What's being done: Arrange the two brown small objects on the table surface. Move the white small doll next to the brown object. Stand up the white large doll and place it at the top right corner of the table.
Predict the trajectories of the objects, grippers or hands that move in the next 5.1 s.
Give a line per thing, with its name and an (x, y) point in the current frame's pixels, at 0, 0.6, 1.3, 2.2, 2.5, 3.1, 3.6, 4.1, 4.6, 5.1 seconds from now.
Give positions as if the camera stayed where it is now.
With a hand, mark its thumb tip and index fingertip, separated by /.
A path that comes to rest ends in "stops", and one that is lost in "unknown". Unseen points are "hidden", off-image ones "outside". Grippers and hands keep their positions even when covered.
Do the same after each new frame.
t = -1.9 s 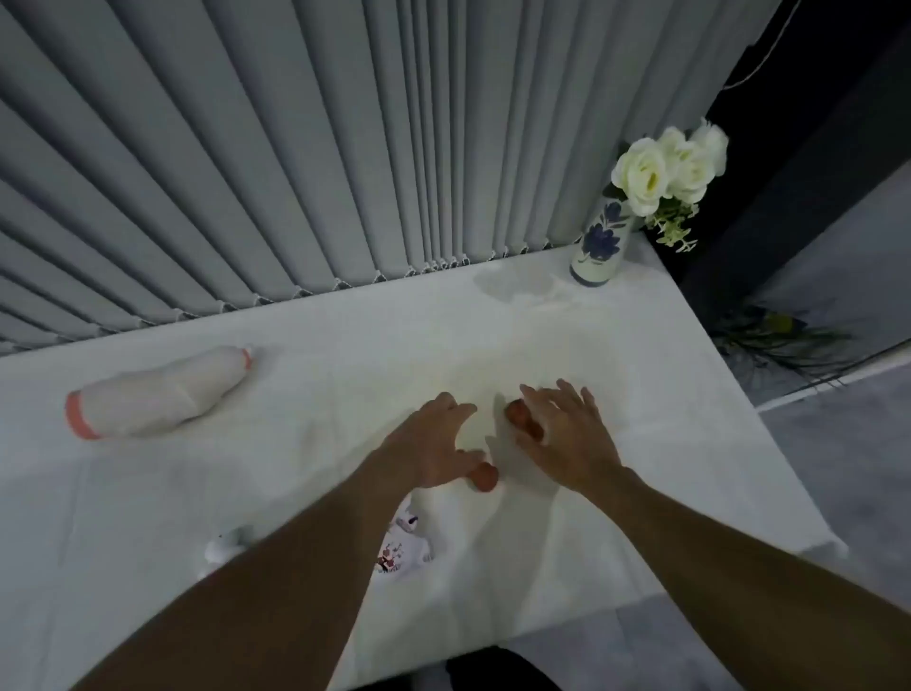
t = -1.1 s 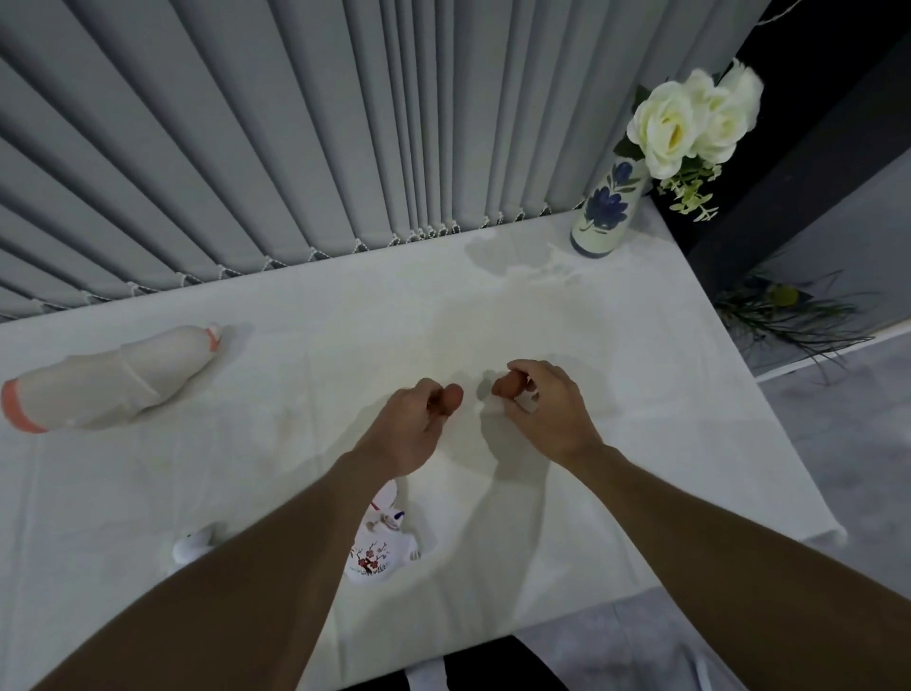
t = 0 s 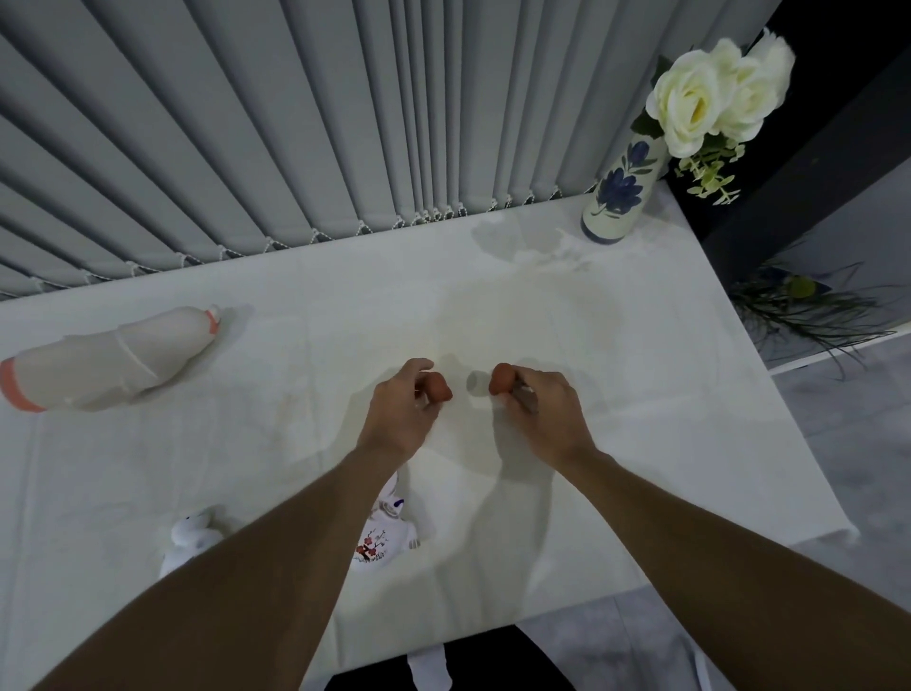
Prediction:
white animal figurine with purple ribbon: (384, 530) (369, 519) (362, 436) (373, 427) stops
large white doll with orange base: (111, 362) (111, 362) (111, 362) (111, 362) (111, 362) (111, 362) (111, 362) (111, 362) (112, 345) outside
left hand: (435, 403)/(431, 369) (400, 492)/(371, 456) (370, 430)/(330, 417) (227, 541)/(187, 505) (218, 567)/(177, 523) (229, 564)/(187, 531) (167, 493)/(167, 473) (120, 410)/(78, 366) (104, 389)/(84, 334) (74, 347)/(69, 287)
right hand: (515, 401)/(505, 401) (454, 481)/(509, 429) (453, 485)/(500, 436) (311, 560)/(339, 489) (313, 559)/(341, 489) (309, 563)/(333, 489) (279, 536)/(284, 471) (234, 451)/(238, 417) (194, 354)/(185, 308) outside/(11, 245)

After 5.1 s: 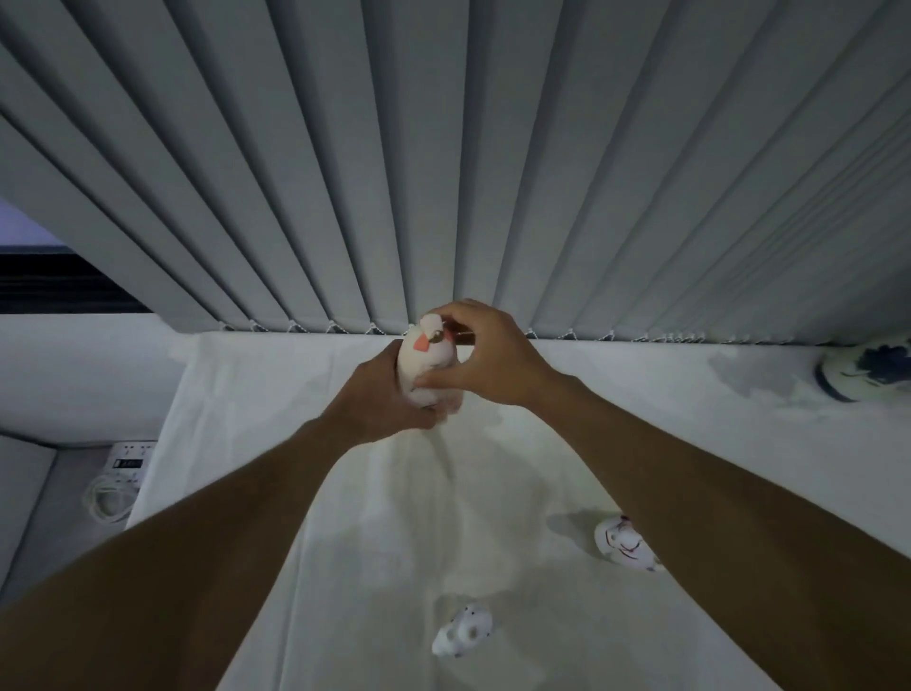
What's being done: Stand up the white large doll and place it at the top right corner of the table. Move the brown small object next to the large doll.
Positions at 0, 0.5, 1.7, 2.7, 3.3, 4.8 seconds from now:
small brown figurine: (705, 517) (705, 517) (705, 517) (705, 517) hidden (829, 403)
small brown figurine: (767, 524) (767, 524) (767, 524) (767, 524) (768, 522) (863, 418)
large white doll with orange base: (427, 365) (446, 369) (769, 350) (835, 339) stops
left hand: (445, 417)/(436, 359) (455, 421)/(438, 363) (767, 401)/(741, 345) (809, 395)/(767, 343) (708, 555)/(710, 522) (815, 414)/(820, 406)
right hand: (417, 382)/(426, 323) (451, 402)/(456, 338) (743, 393)/(775, 333) (821, 385)/(854, 358) (754, 547)/(760, 504) (854, 433)/(847, 420)

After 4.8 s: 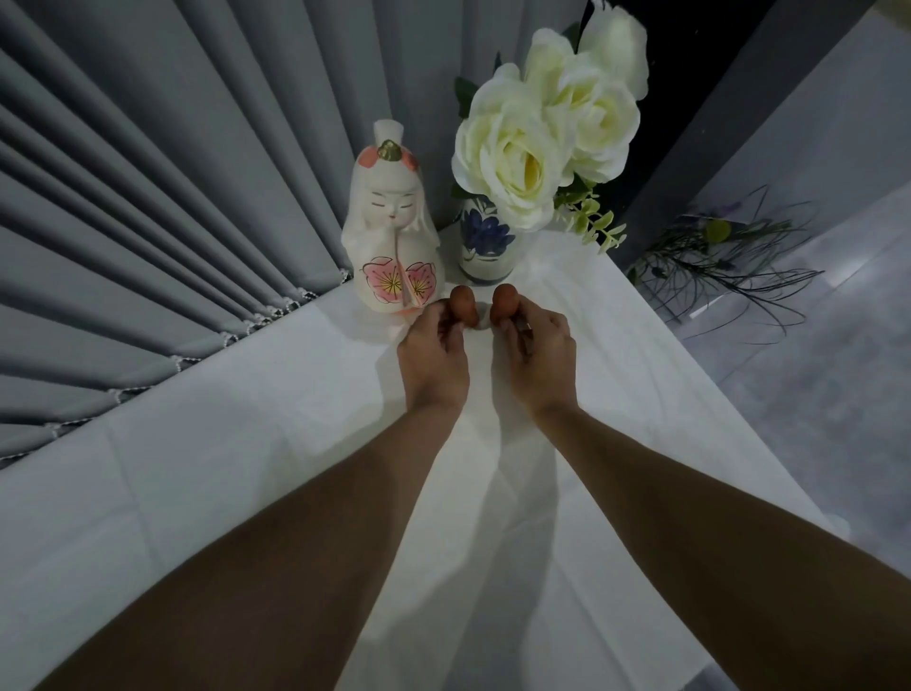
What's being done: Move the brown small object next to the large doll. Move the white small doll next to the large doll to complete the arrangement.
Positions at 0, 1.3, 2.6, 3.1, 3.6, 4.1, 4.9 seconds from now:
white animal figurine with purple ribbon: hidden (284, 648) (443, 361) (450, 356) (439, 363) stops
tiny white animal figurine: hidden outside outside outside outside outside (136, 690)
left hand: (457, 326)/(459, 312) outside/(281, 640) (460, 396)/(431, 357) (466, 393)/(426, 329) (306, 545)/(270, 465) outside outside
right hand: (509, 322)/(504, 304) (389, 581)/(427, 501) (456, 436)/(491, 379) (457, 434)/(493, 380) (348, 532)/(387, 461) (213, 659)/(249, 562) (292, 583)/(329, 503)

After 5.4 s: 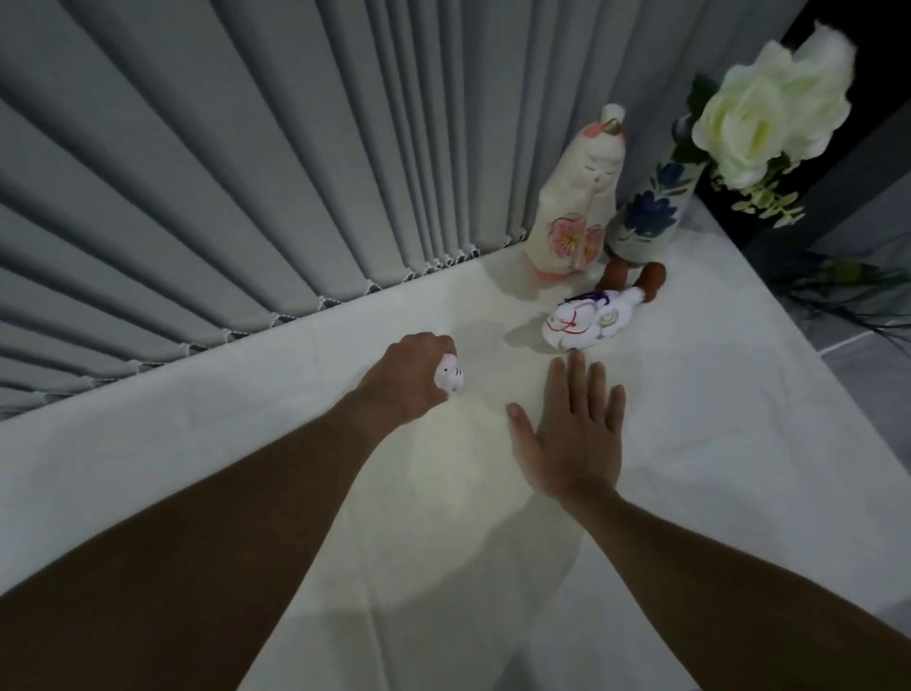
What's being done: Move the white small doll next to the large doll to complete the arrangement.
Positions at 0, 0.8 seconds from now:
tiny white animal figurine: (447, 373) (520, 314)
left hand: (451, 389)/(446, 375) (503, 320)/(522, 309)

